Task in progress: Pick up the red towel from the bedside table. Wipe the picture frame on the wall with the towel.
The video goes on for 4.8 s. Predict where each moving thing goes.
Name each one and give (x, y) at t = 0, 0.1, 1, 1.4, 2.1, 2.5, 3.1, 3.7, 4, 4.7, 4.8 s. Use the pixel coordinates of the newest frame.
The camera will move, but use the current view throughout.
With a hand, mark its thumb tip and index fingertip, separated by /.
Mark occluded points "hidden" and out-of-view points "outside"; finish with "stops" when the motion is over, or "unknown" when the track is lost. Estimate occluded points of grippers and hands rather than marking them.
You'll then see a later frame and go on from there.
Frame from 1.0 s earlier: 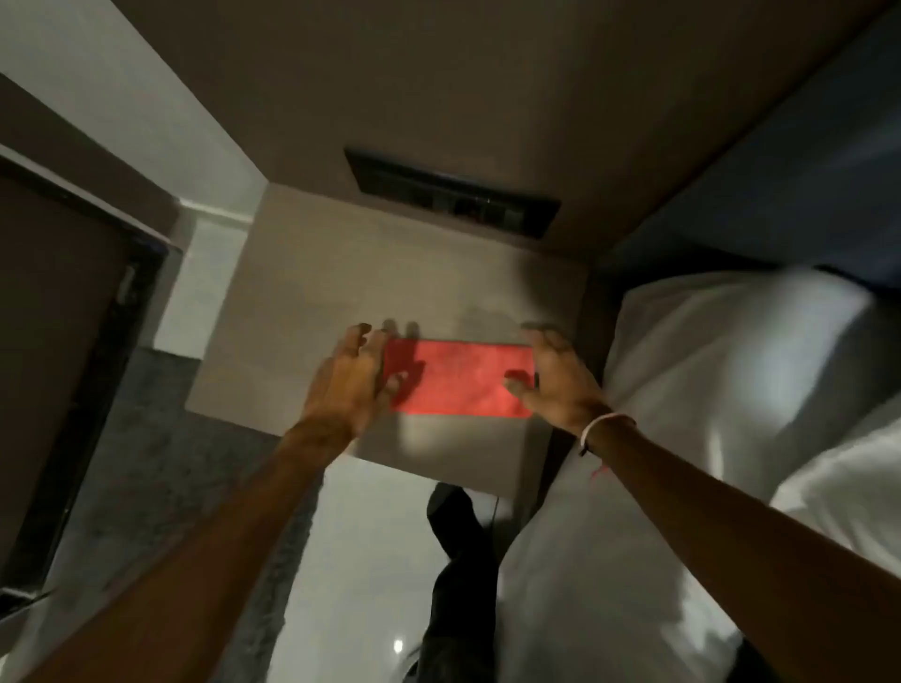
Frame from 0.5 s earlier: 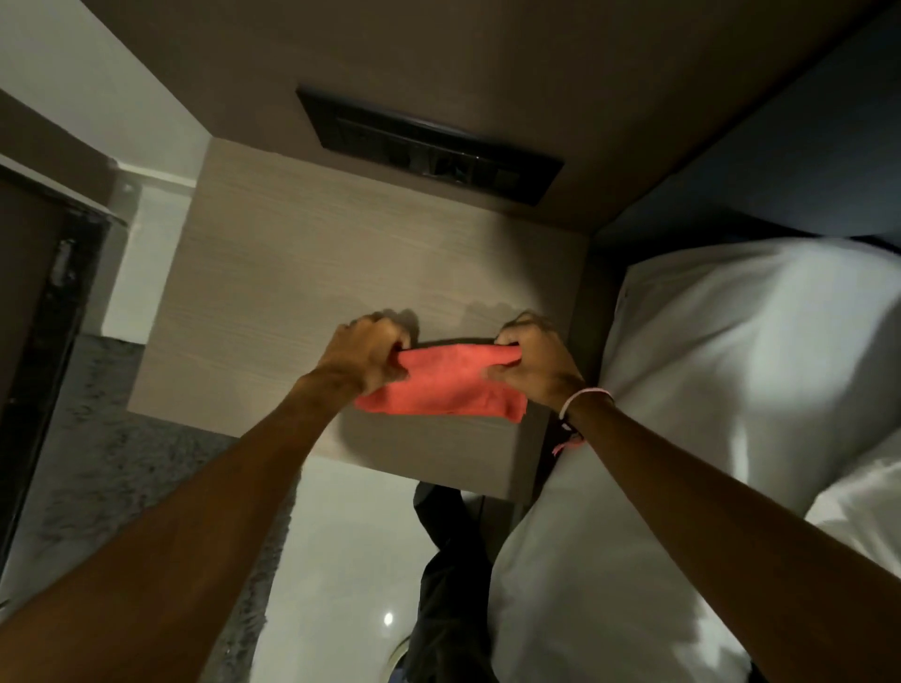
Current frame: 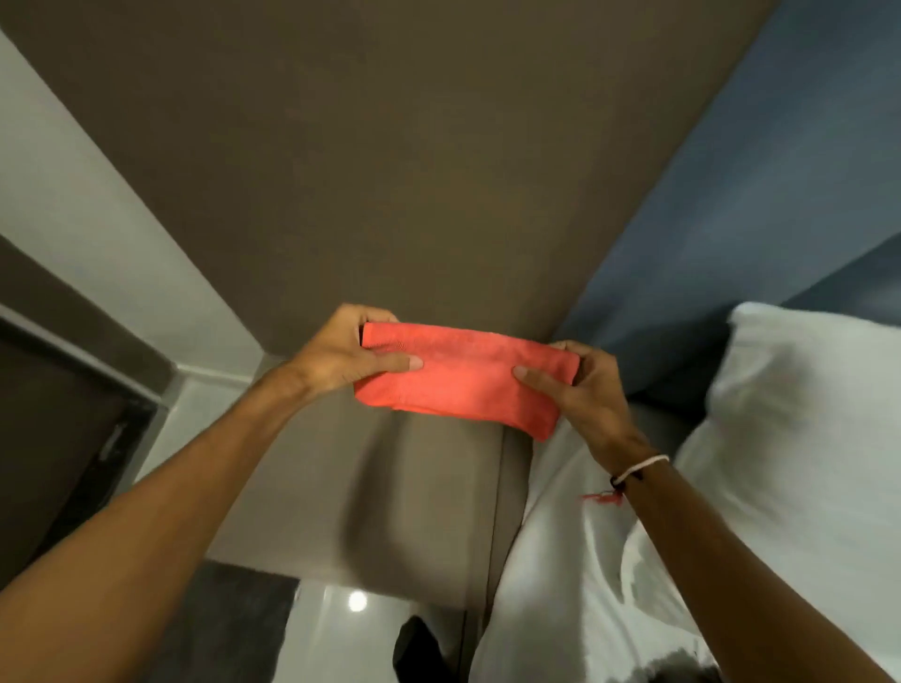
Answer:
red towel: (465, 376) (503, 337) hidden hidden hidden hidden hidden hidden hidden hidden hidden
left hand: (412, 374)/(398, 363) (450, 322)/(429, 311) unknown
right hand: (520, 378)/(533, 373) (576, 335)/(590, 325) unknown

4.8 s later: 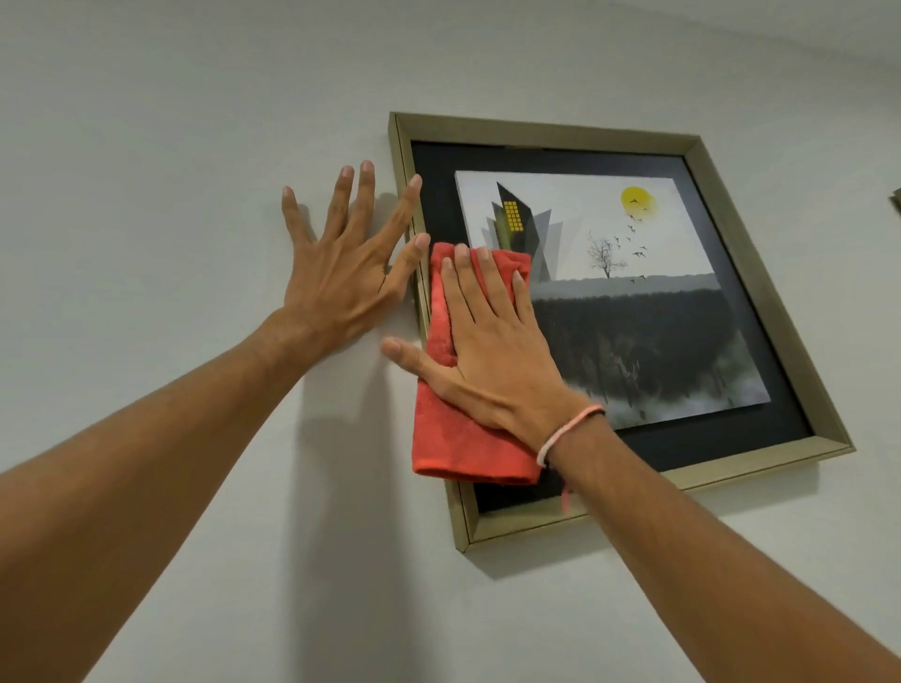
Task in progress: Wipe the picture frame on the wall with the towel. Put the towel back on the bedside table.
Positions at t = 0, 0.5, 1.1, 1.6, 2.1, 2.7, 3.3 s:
red towel: (476, 366) (520, 589) (543, 632) (431, 656) outside hidden hidden
left hand: (421, 240)/(407, 173) (421, 236)/(409, 171) (404, 284)/(388, 216) outside/(402, 487) unknown
right hand: (392, 345)/(453, 251) (434, 627)/(494, 440) (484, 489)/(487, 428) (465, 498)/(495, 492) outside unknown

